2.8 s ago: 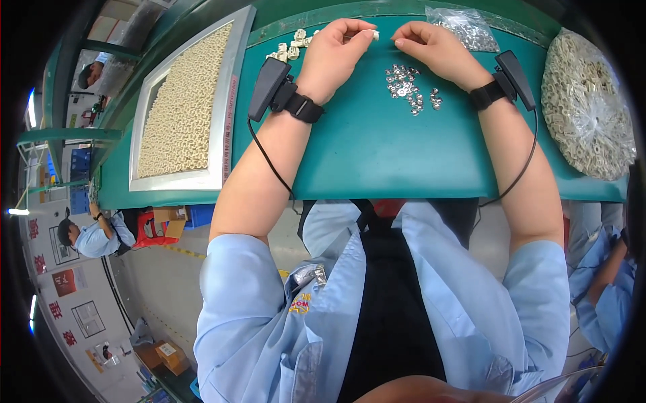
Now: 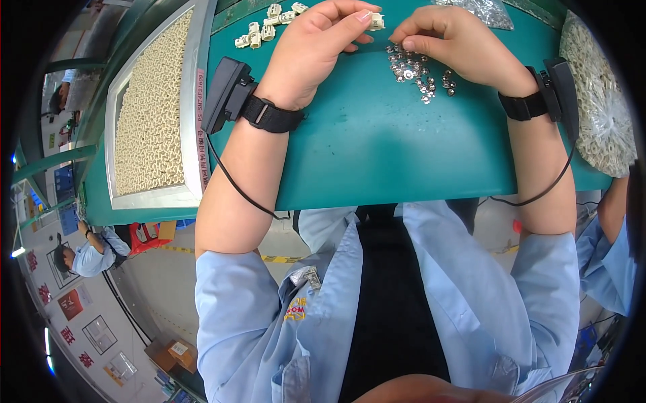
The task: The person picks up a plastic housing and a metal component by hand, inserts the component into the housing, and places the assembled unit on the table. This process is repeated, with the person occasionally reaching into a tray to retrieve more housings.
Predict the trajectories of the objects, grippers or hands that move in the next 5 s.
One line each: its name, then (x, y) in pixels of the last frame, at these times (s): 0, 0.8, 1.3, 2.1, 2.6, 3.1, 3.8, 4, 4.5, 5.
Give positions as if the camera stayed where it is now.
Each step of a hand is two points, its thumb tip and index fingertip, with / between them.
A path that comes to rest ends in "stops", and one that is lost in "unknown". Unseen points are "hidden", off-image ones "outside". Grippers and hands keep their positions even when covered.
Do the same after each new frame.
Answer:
cream plastic housing: hidden (376, 22) (382, 26) (385, 25) (385, 31) (339, 4) hidden hidden hidden hidden
right hand: (412, 49)/(402, 41) (408, 36)/(397, 32) (405, 23)/(397, 16) (396, 27)/(379, 7) (423, 26)/(407, 17) (403, 4)/(402, 9) (413, 4)/(411, 8) (422, 4)/(419, 9) (430, 4)/(426, 8) outside/(411, 4)

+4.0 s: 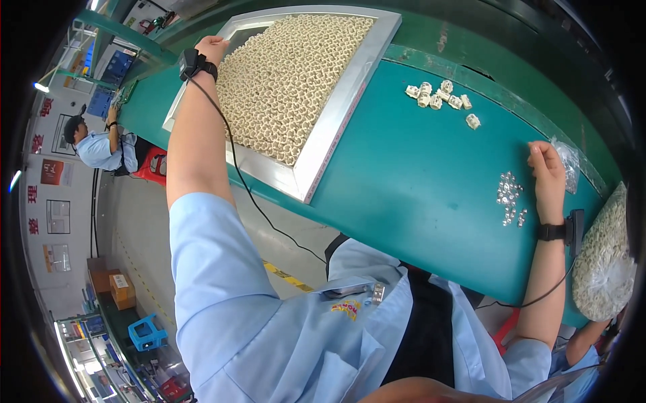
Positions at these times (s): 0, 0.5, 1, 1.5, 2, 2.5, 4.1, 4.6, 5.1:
cream plastic housing: (472, 121) (472, 121) (472, 121) (472, 121) (481, 132) (507, 150) (510, 153) stops
left hand: (229, 40)/(221, 38) (245, 41)/(242, 40) (269, 13)/(269, 8) (458, 114)/(463, 105) (472, 125)/(473, 118) (500, 143)/(499, 137) (501, 147)/(503, 145) (501, 146)/(503, 145) unknown
right hand: (532, 148)/(527, 148) (536, 150)/(531, 149) (529, 142)/(525, 142) (520, 137)/(516, 136) (517, 138)/(513, 136) (513, 169)/(513, 163) (517, 185)/(510, 177) (532, 180)/(527, 171) (528, 177)/(524, 170)

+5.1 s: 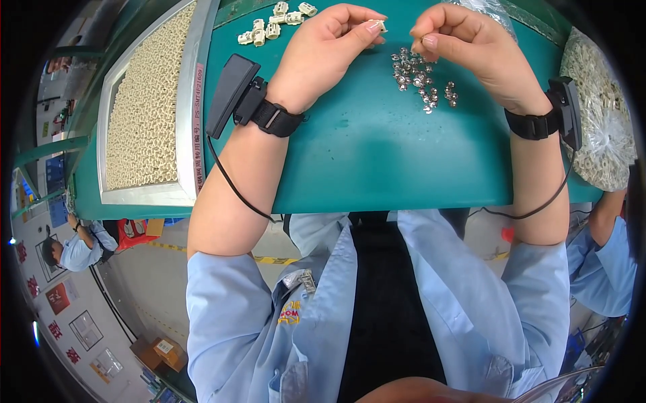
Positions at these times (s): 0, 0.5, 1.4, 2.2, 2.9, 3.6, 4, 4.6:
cream plastic housing: (379, 26) (380, 27) (401, 38) (399, 41) (400, 41) (401, 50) (401, 39) (390, 39)
right hand: (427, 42)/(418, 36) (422, 49)/(418, 46) (420, 36)/(414, 30) (412, 44)/(412, 47) (419, 47)/(422, 42) (411, 59)/(415, 56) (413, 50)/(413, 48) (401, 35)/(403, 42)

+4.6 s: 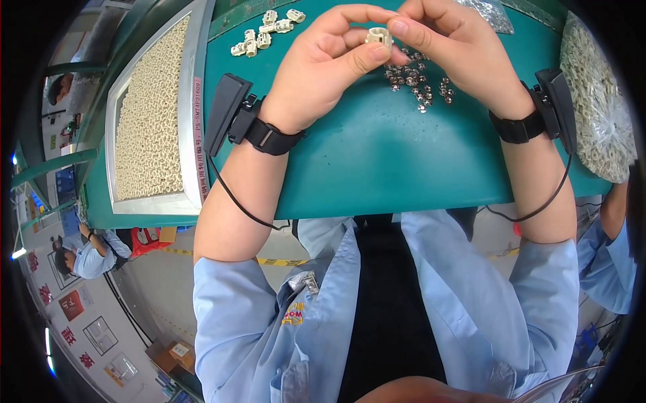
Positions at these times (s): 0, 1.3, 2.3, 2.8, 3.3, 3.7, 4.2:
cream plastic housing: (238, 49) (238, 49) (238, 49) (240, 50) (286, 27) (358, 28) (360, 26)
left hand: (381, 40)/(386, 18) (109, 94)/(107, 95) (115, 84)/(114, 84) (246, 44)/(241, 27) (285, 32)/(283, 15) (353, 21)/(363, 15) (352, 21)/(356, 16)
right hand: (389, 35)/(394, 42) (411, 9)/(411, 18) (415, 7)/(414, 14) (399, 4)/(396, 10) (393, 11)/(391, 13) (393, 14)/(393, 18) (399, 60)/(393, 55)

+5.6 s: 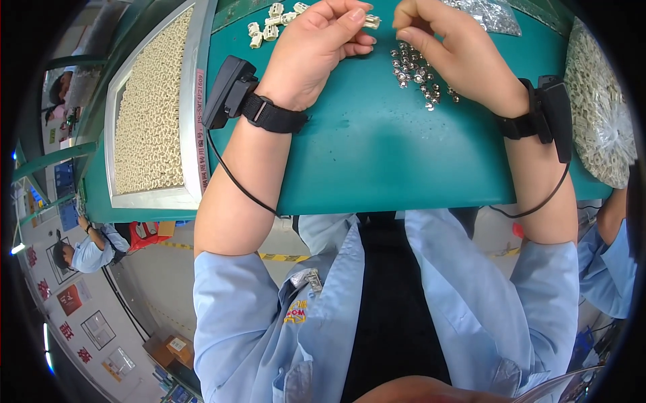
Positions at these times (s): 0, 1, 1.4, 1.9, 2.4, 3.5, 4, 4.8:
cream plastic housing: (370, 21) (380, 39) (378, 40) (378, 42) (377, 40) (395, 19) (393, 20) hidden
left hand: (357, 13)/(365, 15) (371, 15)/(373, 34) (374, 18)/(376, 37) (374, 18)/(370, 40) (372, 16)/(369, 36) (389, 24)/(385, 5) (398, 32)/(389, 12) (144, 26)/(144, 22)
right hand: (407, 39)/(407, 33) (397, 41)/(392, 32) (400, 44)/(398, 35) (389, 41)/(389, 37) (384, 43)/(394, 54) (399, 27)/(396, 13) (408, 17)/(409, 20) (409, 13)/(411, 20)

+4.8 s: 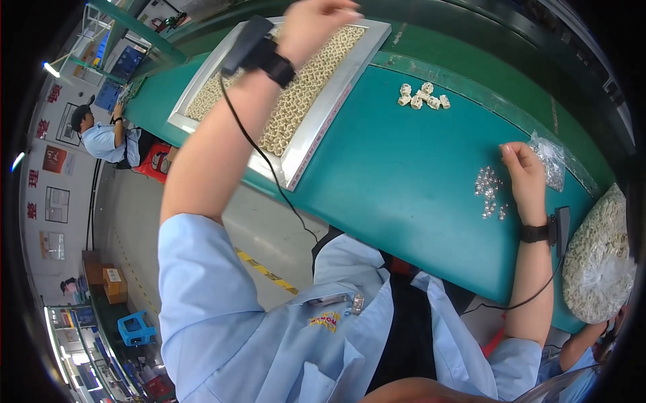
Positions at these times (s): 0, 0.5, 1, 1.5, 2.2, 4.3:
left hand: (349, 16)/(347, 11) (263, 28)/(256, 24) (263, 30)/(259, 31) (379, 54)/(376, 49) (454, 120)/(453, 102) unknown

